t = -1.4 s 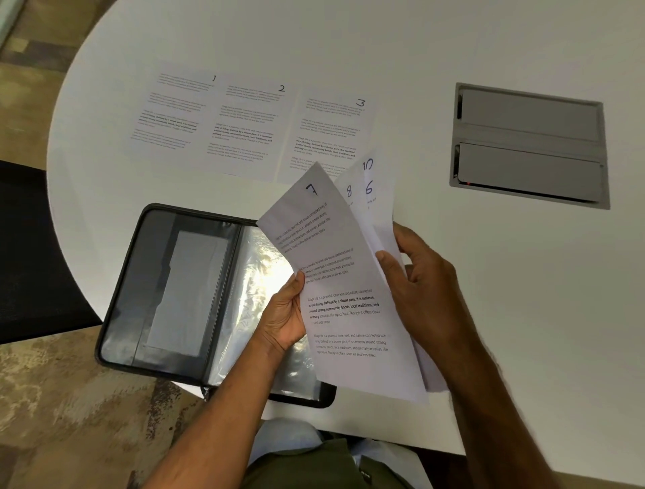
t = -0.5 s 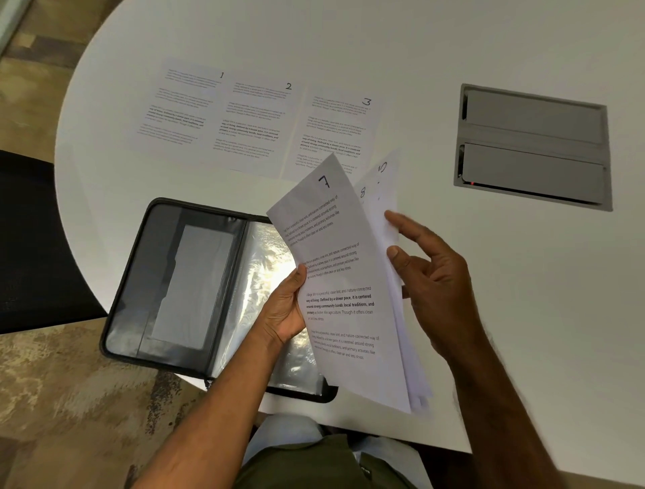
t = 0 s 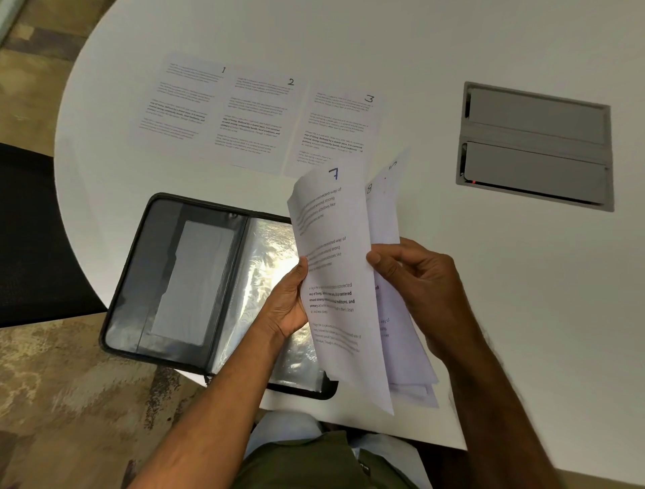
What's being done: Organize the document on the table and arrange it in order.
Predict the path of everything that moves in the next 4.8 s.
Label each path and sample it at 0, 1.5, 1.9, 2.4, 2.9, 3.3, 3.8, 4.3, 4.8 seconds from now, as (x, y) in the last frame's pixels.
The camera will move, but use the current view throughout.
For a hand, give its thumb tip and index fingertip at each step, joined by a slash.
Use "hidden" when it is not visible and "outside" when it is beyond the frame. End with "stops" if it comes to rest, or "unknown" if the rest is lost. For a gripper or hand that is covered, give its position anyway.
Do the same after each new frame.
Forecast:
stack of numbered printed sheets: (351, 282) (347, 271) (323, 238) (295, 215) (299, 214) (306, 206) (318, 157) (311, 154) (323, 174)
printed sheet numbered 4: hidden (394, 254) (400, 221) (407, 169) outside outside outside outside (436, 54)
printed sheet numbered 7: (336, 280) (342, 272) (321, 241) (289, 215) (294, 213) (297, 205) (306, 158) (306, 153) (320, 173)
left hand: (320, 260)/(332, 255) (311, 260)/(321, 253) (287, 239)/(290, 234) (269, 215)/(275, 212) (277, 200)/(280, 202) (282, 186)/(286, 190) (286, 154)/(296, 144) (291, 146)/(298, 144) (294, 154)/(299, 154)
right hand: (376, 260)/(366, 250) (402, 238)/(403, 245) (435, 202)/(426, 199) (457, 163)/(453, 159) (397, 148)/(406, 129) (388, 121)/(402, 106) (395, 77)/(410, 62) (403, 55)/(419, 41) (437, 103)/(440, 109)

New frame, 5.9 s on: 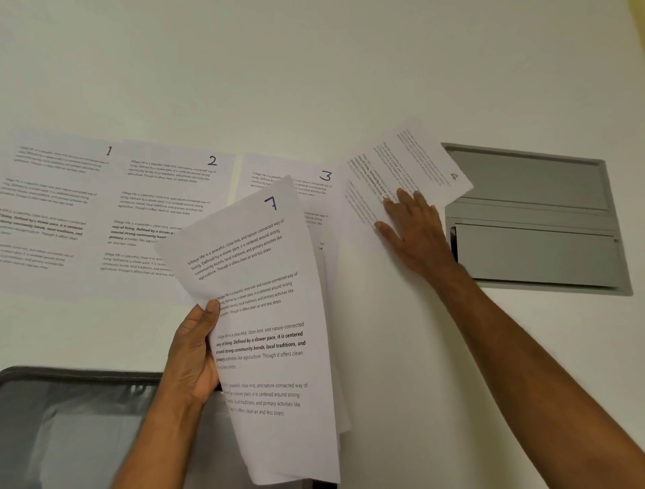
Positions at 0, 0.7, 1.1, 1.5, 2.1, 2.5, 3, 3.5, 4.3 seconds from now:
stack of numbered printed sheets: (267, 328) (267, 332) (270, 335) (263, 342) outside outside outside outside outside
printed sheet numbered 4: (398, 184) (406, 218) (406, 250) (397, 250) stops
printed sheet numbered 6: hidden hidden hidden hidden hidden hidden (555, 463) (547, 488) hidden
printed sheet numbered 7: (262, 328) (262, 332) (267, 335) (259, 342) outside outside outside outside outside
printed sheet numbered 8: hidden hidden hidden hidden hidden (472, 428) (486, 413) hidden hidden
left hand: (218, 306)/(226, 291) (217, 312)/(225, 295) (225, 314)/(234, 296) (232, 326)/(242, 305) (286, 452)/(296, 416) outside/(381, 481) outside/(415, 488) outside/(400, 471) outside/(385, 461)
right hand: (382, 225)/(390, 208) (384, 269)/(394, 230) (389, 304)/(395, 262) (383, 313)/(393, 284) (448, 479)/(439, 432) outside outside (567, 462)/(561, 453) outside

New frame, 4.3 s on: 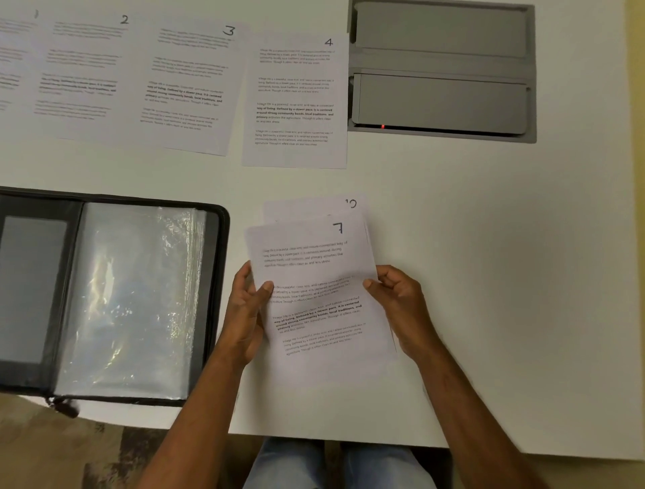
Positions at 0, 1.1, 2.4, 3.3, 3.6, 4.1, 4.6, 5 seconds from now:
stack of numbered printed sheets: (317, 292) (320, 300) (313, 287) (327, 254) stops
printed sheet numbered 5: hidden (336, 238) (388, 229) (404, 116) (406, 112) (406, 112) (399, 103) (398, 102)
printed sheet numbered 7: (314, 300) (318, 314) (313, 292) (325, 255) stops
left hand: (272, 287)/(260, 263) (271, 286)/(277, 275) (278, 266)/(283, 262) (289, 225)/(294, 223) (291, 222)/(296, 221) (291, 223)/(296, 222) (292, 222)/(297, 221) (285, 223)/(292, 216)
right hand: (367, 283)/(361, 271) (368, 252)/(379, 220) (412, 228)/(428, 211) (420, 124)/(440, 99) (391, 123)/(423, 100) (415, 140)/(455, 129) (398, 139)/(440, 124) (420, 165)/(437, 152)

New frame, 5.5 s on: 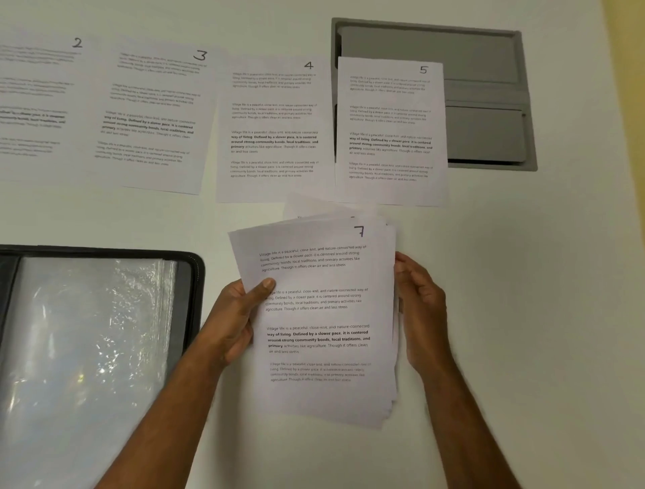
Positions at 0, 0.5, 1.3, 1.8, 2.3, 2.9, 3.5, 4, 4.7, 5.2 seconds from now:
stack of numbered printed sheets: (321, 315) (325, 322) (329, 330) (325, 330) (338, 339) (386, 307) (396, 306) (399, 300) (402, 298) (341, 329)
printed sheet numbered 6: hidden hidden (377, 254) (414, 308) (423, 309) (511, 191) (506, 174) (500, 137) (492, 151) (492, 151)
printed sheet numbered 7: (319, 319) (321, 329) (323, 343) (323, 345) (336, 351) (385, 323) (396, 329) (399, 323) (401, 323) (342, 359)
left hand: (273, 283)/(282, 275) (262, 286)/(274, 273) (267, 293)/(282, 283) (275, 294)/(286, 284) (293, 307)/(301, 291) (339, 272)/(347, 261) (345, 274)/(354, 268) (346, 275)/(354, 263) (346, 277)/(351, 264) (273, 317)/(283, 305)
right hand: (392, 269)/(389, 257) (392, 295)/(397, 284) (411, 287)/(423, 282) (442, 295)/(456, 284) (451, 308)/(454, 300) (588, 170)/(593, 158) (485, 216)/(514, 193) (480, 177)/(509, 153) (481, 243)/(490, 223) (394, 321)/(408, 309)

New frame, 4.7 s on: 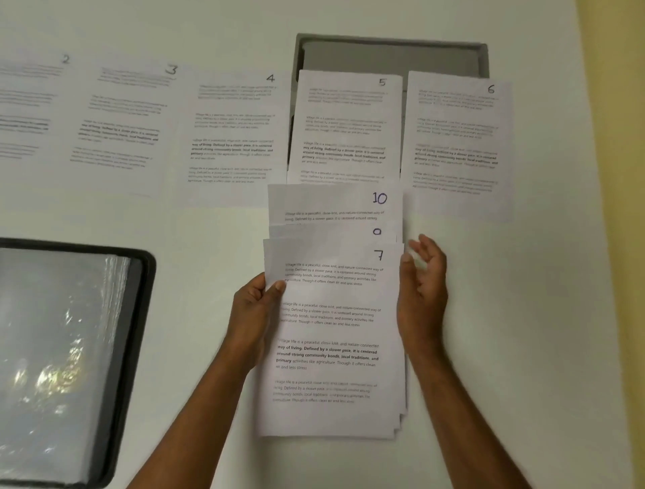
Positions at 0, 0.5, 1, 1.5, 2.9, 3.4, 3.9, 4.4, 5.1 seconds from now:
stack of numbered printed sheets: (335, 313) (262, 340) (128, 375) (90, 374) (114, 331) (84, 321) (47, 293) (58, 288) (51, 290)
printed sheet numbered 7: (331, 338) (263, 368) (137, 398) (94, 407) (105, 398) (219, 351) (235, 358) (201, 369) (182, 365)
printed sheet numbered 8: hidden hidden hidden hidden (111, 318) (82, 351) (57, 323) (68, 317) (62, 318)
left hand: (279, 288)/(287, 276) (198, 324)/(212, 313) (59, 368)/(86, 351) (46, 401)/(61, 382) (52, 373)/(67, 360) (35, 360)/(42, 342) (1, 346)/(5, 327) (13, 344)/(19, 321) (6, 345)/(11, 323)
right hand: (407, 261)/(419, 241) (312, 335)/(329, 324) (199, 385)/(206, 390) (147, 352)/(161, 313) (150, 374)/(152, 347) (241, 356)/(253, 343) (256, 351)/(272, 331) (221, 360)/(251, 337) (125, 378)/(164, 331)

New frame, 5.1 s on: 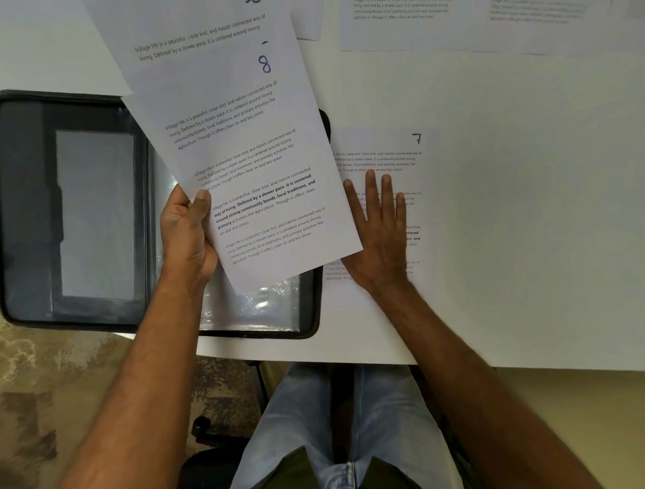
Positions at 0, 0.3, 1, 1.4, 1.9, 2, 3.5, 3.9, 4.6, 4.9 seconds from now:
stack of numbered printed sheets: (239, 139) (245, 137) (263, 151) (308, 177) (343, 201) (344, 201) (339, 170) (322, 163) (320, 167) (329, 170)
printed sheet numbered 7: (375, 217) (378, 219) (380, 242) (364, 302) stops
printed sheet numbered 8: (252, 171) (257, 170) (271, 184) (308, 208) (336, 234) (337, 234) (471, 225) (473, 228) (478, 240) (478, 241)
left hand: (211, 196)/(205, 177) (216, 195)/(210, 175) (230, 197)/(227, 176) (259, 214)/(261, 195) (281, 226)/(286, 206) (281, 226)/(286, 207) (280, 203)/(287, 192) (267, 201)/(275, 188) (268, 206)/(276, 192) (275, 209)/(285, 196)
right hand: (328, 228)/(356, 183) (322, 227)/(352, 186) (321, 249)/(348, 210) (418, 199)/(415, 176) (413, 154)/(425, 124) (413, 156)/(429, 126) (534, 214)/(555, 194) (439, 222)/(487, 193) (442, 232)/(493, 207) (444, 233)/(496, 209)

